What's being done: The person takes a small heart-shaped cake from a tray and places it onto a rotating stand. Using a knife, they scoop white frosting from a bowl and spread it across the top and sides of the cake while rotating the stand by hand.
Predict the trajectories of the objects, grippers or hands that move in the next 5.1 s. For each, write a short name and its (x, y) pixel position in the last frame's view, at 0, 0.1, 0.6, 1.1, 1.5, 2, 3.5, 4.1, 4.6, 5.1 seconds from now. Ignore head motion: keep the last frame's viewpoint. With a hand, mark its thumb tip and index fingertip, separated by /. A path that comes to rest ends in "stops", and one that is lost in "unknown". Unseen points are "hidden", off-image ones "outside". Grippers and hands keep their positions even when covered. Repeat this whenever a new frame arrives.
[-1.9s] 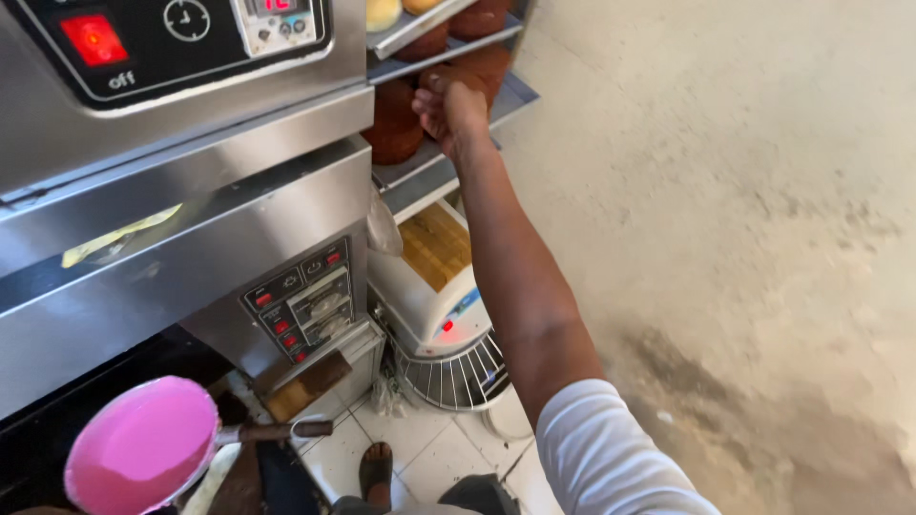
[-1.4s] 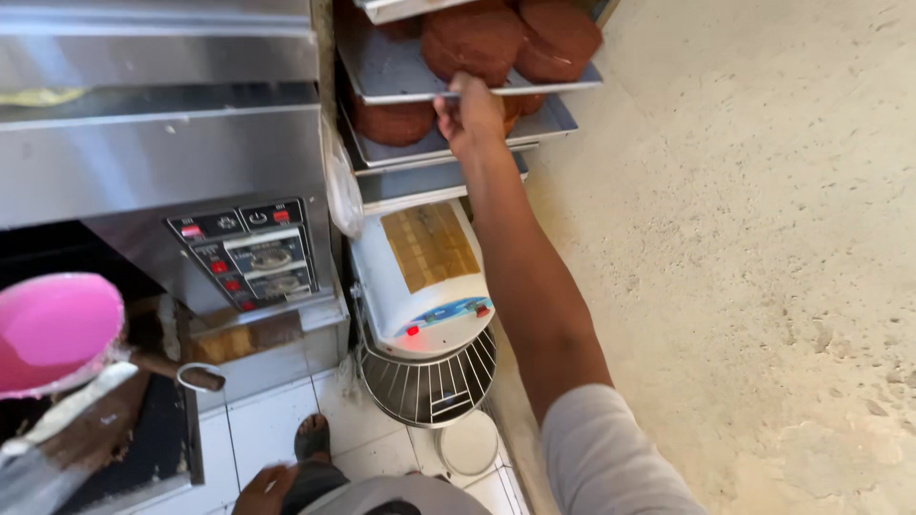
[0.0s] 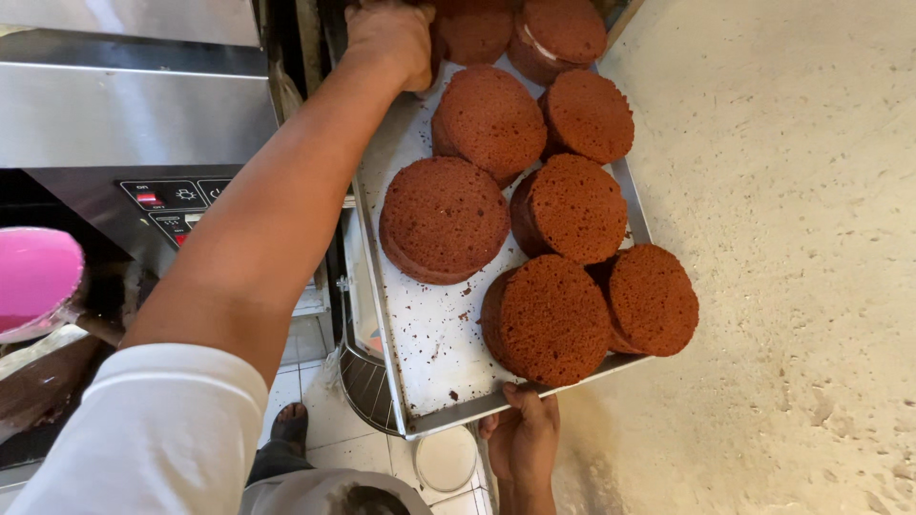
metal tray of round cakes: (490, 207) (487, 208) (487, 209) (490, 207) (477, 150) (406, 57) hidden hidden hidden hidden
small heart-shaped cake: (434, 50) (433, 49) (429, 54) (403, 116) (446, 493) (290, 448) hidden hidden hidden hidden
left hand: (412, 75)/(426, 27) (412, 78)/(426, 23) (413, 80)/(423, 24) (413, 179)/(411, 89) outside/(492, 466) (302, 486)/(289, 419) unknown
right hand: (504, 393)/(517, 394) (503, 392)/(515, 392) (503, 392)/(517, 397) (497, 392)/(512, 393) (489, 298)/(487, 298) (391, 131)/(389, 131) unknown

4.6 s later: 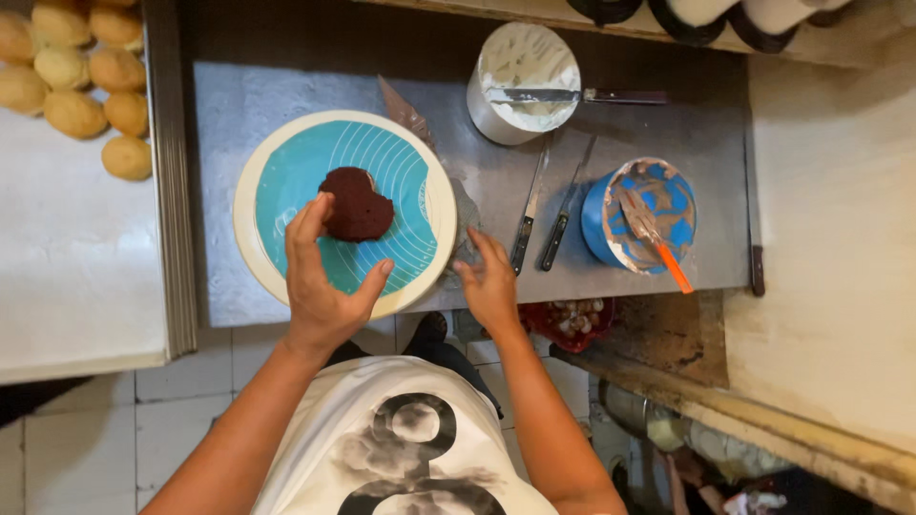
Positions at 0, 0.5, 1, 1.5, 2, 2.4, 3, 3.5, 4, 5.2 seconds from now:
teal and white cake turntable: (345, 213) (345, 213) (345, 213) (345, 213) (363, 205) (336, 215) (350, 205) (345, 208) stops
white frosting bowl: (524, 83) (524, 83) (524, 83) (524, 83) (524, 83) (524, 83) (524, 83) (524, 83) (543, 81) (441, 130)
long frosting palette knife: (580, 96) (580, 96) (580, 96) (580, 96) (580, 96) (580, 96) (580, 96) (580, 96) (602, 101) (561, 228)
grey wiping cloth: (462, 236) (496, 267) (461, 251) stops
left hand: (390, 262)/(320, 197) (392, 310)/(443, 242) (457, 320)/(471, 258) (443, 321)/(437, 255) (487, 333)/(501, 290) (353, 257)/(331, 211) (424, 254)/(422, 221) (475, 269)/(474, 225) (510, 100)/(486, 105) (487, 239)/(369, 149)
right hand: (458, 261)/(470, 228) (515, 276)/(512, 267) (516, 299)/(473, 266) (494, 303)/(440, 260) (367, 248)/(342, 193) (377, 239)/(367, 192) (447, 275)/(448, 275) (616, 125)/(617, 103) (618, 115)/(616, 97) (620, 248)/(599, 224)

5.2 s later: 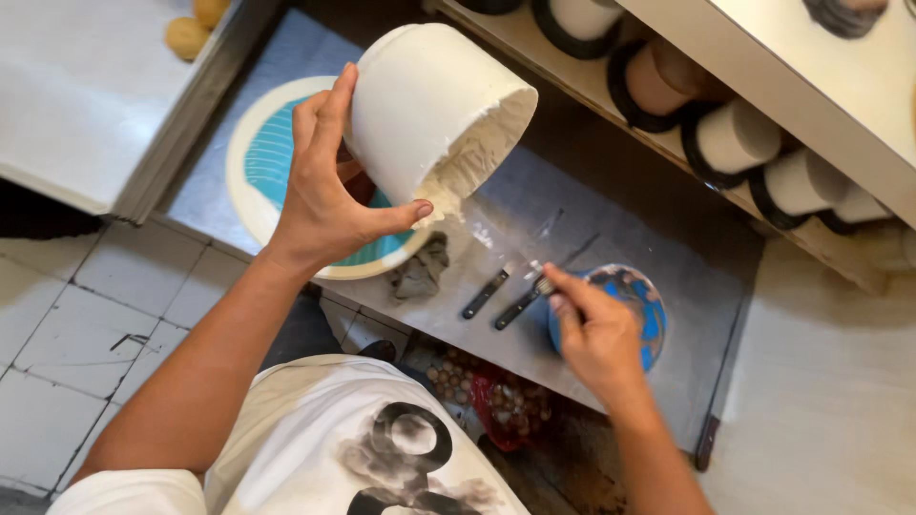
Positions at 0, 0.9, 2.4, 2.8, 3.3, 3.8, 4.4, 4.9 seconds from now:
white frosting bowl: (437, 117) outside (307, 39) (323, 13) (313, 18) (297, 14) outside outside
long frosting palette knife: (512, 257) (380, 213) outside outside (224, 112) (205, 159) (332, 179) (418, 189)
left hand: (426, 212)/(348, 71) outside outside outside (46, 9)/outside (193, 50)/outside (126, 48)/outside outside
right hand: (559, 300)/(548, 269) (405, 277)/(410, 258) outside (28, 36)/outside (324, 130)/(298, 112) (274, 188)/(252, 154) (389, 220)/(369, 183) (427, 279)/(448, 250)

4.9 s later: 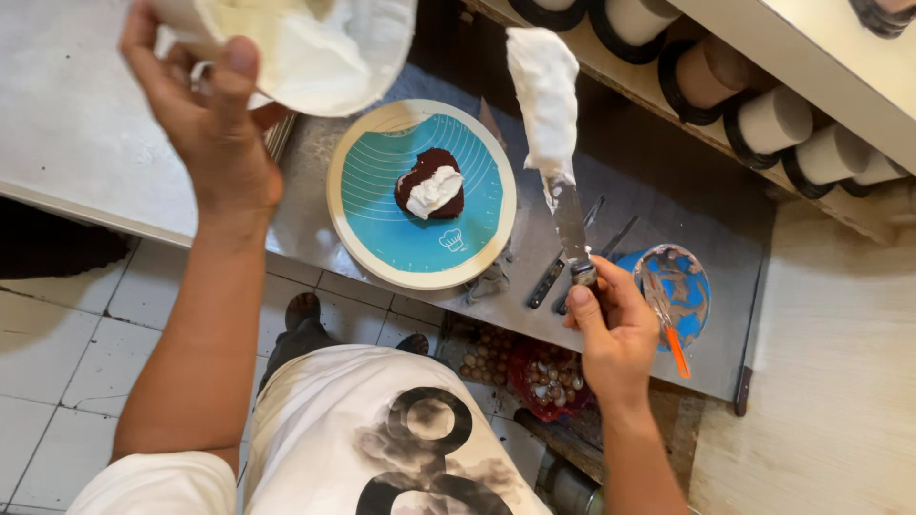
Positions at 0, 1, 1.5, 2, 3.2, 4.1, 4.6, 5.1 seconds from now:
white frosting bowl: (293, 36) (586, 197) (572, 185) stops
long frosting palette knife: (567, 215) (705, 342) (667, 327) (641, 250) (604, 217) (591, 249) (552, 260) (577, 287)
grey wiping cloth: (488, 279) (488, 279) (488, 279) (488, 279) (488, 279) (501, 302) (544, 295) (525, 311)
left hand: (247, 45)/(159, 3) (582, 211)/(555, 206) (491, 279)/(503, 260) (491, 317)/(521, 284) (402, 317)/(406, 303) (506, 289)/(510, 285) (560, 299)/(542, 304) (538, 294)/(533, 310)
right hand: (579, 291)/(587, 263) (663, 381)/(666, 373) (640, 369)/(637, 368) (610, 300)/(609, 283) (594, 253)/(601, 251) (566, 285)/(580, 285) (537, 327)/(544, 316) (521, 317)/(521, 320)

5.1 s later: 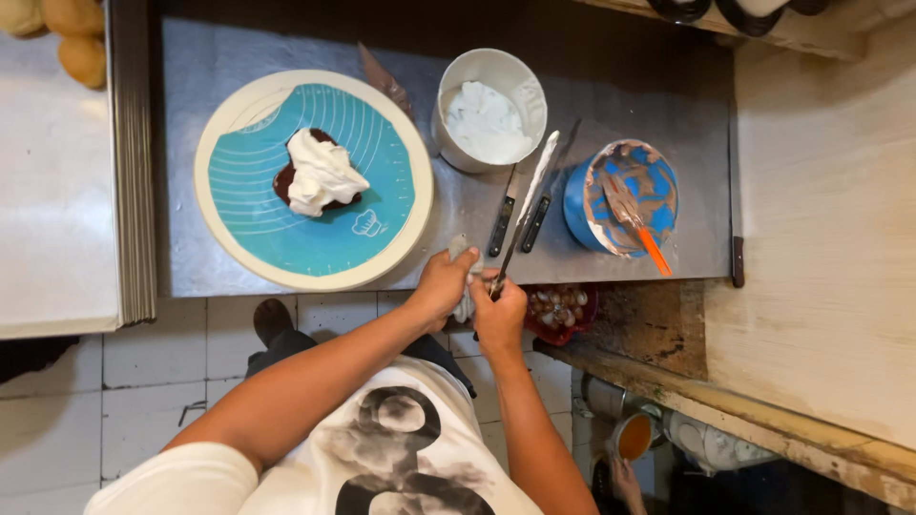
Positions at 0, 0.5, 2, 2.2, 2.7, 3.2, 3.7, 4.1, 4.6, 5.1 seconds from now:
long frosting palette knife: (521, 225) (433, 220) (420, 224) (417, 230) (419, 227) (417, 219) (423, 220) (412, 217) (410, 214) (396, 233)
grey wiping cloth: (464, 275) (418, 237) stops
left hand: (480, 246)/(482, 264) (334, 254)/(332, 248) (271, 271)/(273, 272) (256, 259)/(262, 262) (285, 277)/(286, 279) (262, 259)/(266, 263) (276, 266)/(278, 271) (249, 247)/(255, 261) (262, 259)/(271, 271) (274, 266)/(283, 273)
right hand: (472, 275)/(473, 278) (481, 267)/(478, 233) (456, 255)/(447, 232) (451, 259)/(440, 238) (457, 262)/(448, 242) (450, 253)/(443, 231) (455, 254)/(450, 233) (443, 247)/(438, 226) (441, 248)/(435, 228) (427, 261)/(421, 244)

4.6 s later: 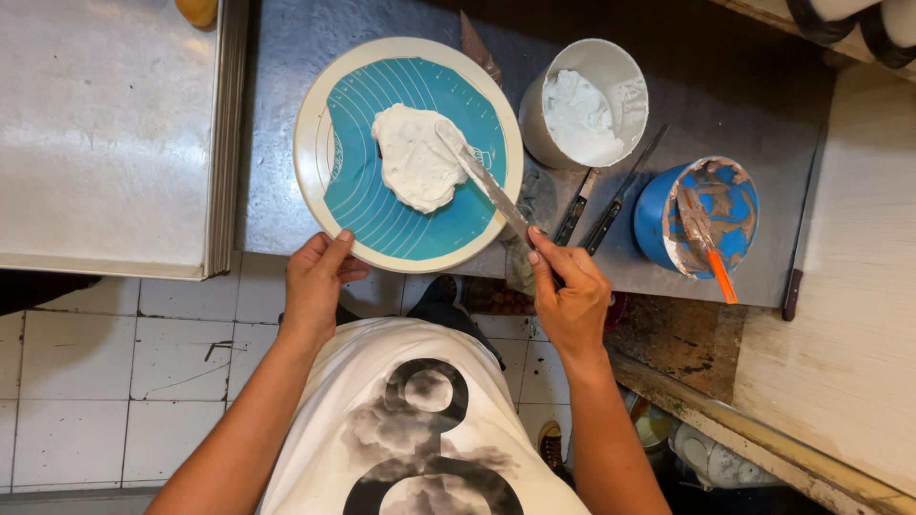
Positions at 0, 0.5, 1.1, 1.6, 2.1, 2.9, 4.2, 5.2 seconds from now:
long frosting palette knife: (511, 213) (492, 230) (498, 224) (498, 227) (503, 243) (584, 237) (609, 212) (722, 170)
left hand: (348, 233)/(353, 247) (360, 243)/(365, 251) (344, 238)/(346, 243) (400, 275)/(394, 278) (337, 232)/(343, 239) (383, 297)/(387, 283) (467, 259)/(461, 275) (578, 252)/(556, 204)
right hand: (537, 252)/(535, 232) (519, 263)/(518, 246) (523, 259)/(520, 240) (522, 261)/(520, 243) (523, 271)/(518, 256) (578, 294)/(591, 264) (610, 266)/(617, 239) (758, 205)/(752, 184)

